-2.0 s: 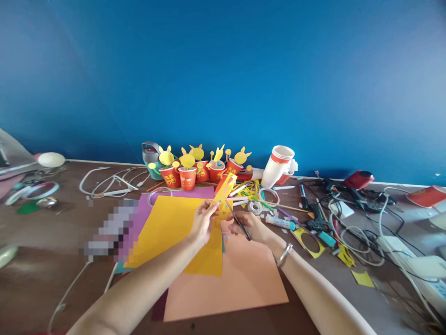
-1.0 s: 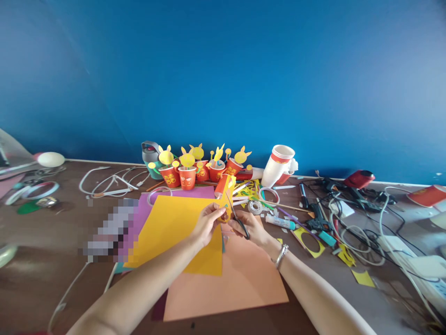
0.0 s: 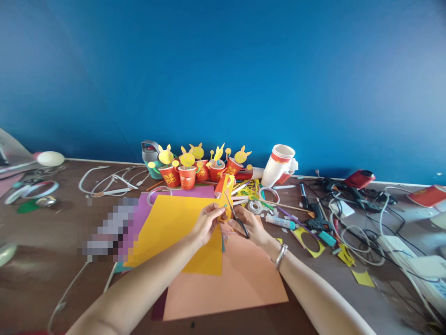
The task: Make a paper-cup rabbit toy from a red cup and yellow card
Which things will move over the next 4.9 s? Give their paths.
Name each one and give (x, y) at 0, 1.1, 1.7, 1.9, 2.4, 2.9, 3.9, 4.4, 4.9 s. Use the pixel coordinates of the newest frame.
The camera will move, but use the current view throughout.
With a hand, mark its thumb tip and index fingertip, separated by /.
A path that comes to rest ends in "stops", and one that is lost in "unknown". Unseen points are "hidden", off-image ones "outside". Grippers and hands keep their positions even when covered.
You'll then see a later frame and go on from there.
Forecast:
small yellow card piece with cutouts: (226, 196) (227, 198) (228, 200) (229, 200) (229, 203) (229, 203) (227, 205) stops

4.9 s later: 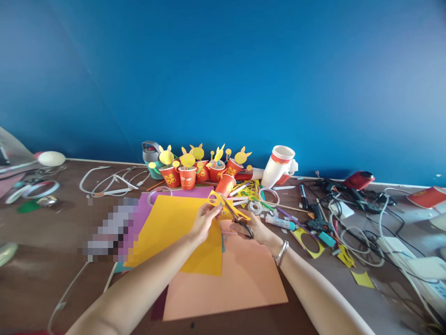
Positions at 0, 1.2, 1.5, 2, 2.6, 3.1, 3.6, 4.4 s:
right hand: (230, 227)/(235, 221) (229, 228)/(227, 216) stops

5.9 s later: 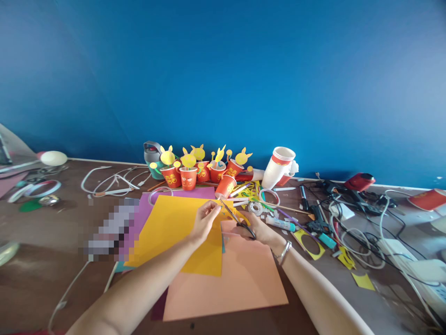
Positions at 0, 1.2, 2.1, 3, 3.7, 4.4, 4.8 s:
black-handled scissors: (238, 221) (242, 217) (249, 214) (241, 219) (237, 220) (246, 211) (235, 222)
small yellow card piece with cutouts: (228, 208) (226, 206) (228, 208) (218, 200) (219, 207) (225, 207) (221, 201)
left hand: (221, 206)/(218, 213) (220, 205)/(221, 213) (230, 212)/(225, 213) (219, 205)/(215, 206) (225, 209)/(222, 211) (234, 217)/(231, 217) (226, 209)/(220, 216)
right hand: (233, 232)/(229, 221) (236, 226)/(233, 217) (237, 214)/(239, 204) (230, 222)/(230, 215) (228, 223)/(229, 226) (237, 213)/(239, 216) (225, 227)/(226, 226)

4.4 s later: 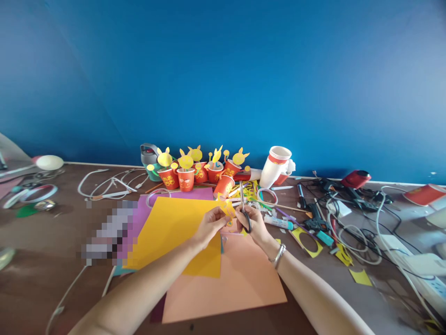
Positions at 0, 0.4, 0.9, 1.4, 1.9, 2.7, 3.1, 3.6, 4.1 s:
black-handled scissors: (244, 210) (233, 222) stops
left hand: (232, 218)/(229, 217) (223, 209)/(218, 216) (227, 211)/(221, 220) (225, 211)/(220, 218) (225, 210)/(220, 217) (224, 210)/(218, 217) stops
right hand: (234, 213)/(237, 216) (222, 227)/(224, 227) (221, 227)/(224, 230) (223, 225)/(226, 230) (223, 225)/(228, 230) (223, 225)/(229, 230) (224, 226)/(231, 231) stops

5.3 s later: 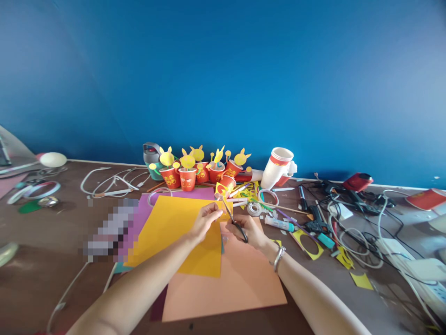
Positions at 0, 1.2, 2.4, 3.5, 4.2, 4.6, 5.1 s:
small yellow card piece with cutouts: (222, 201) (225, 205) (225, 210) stops

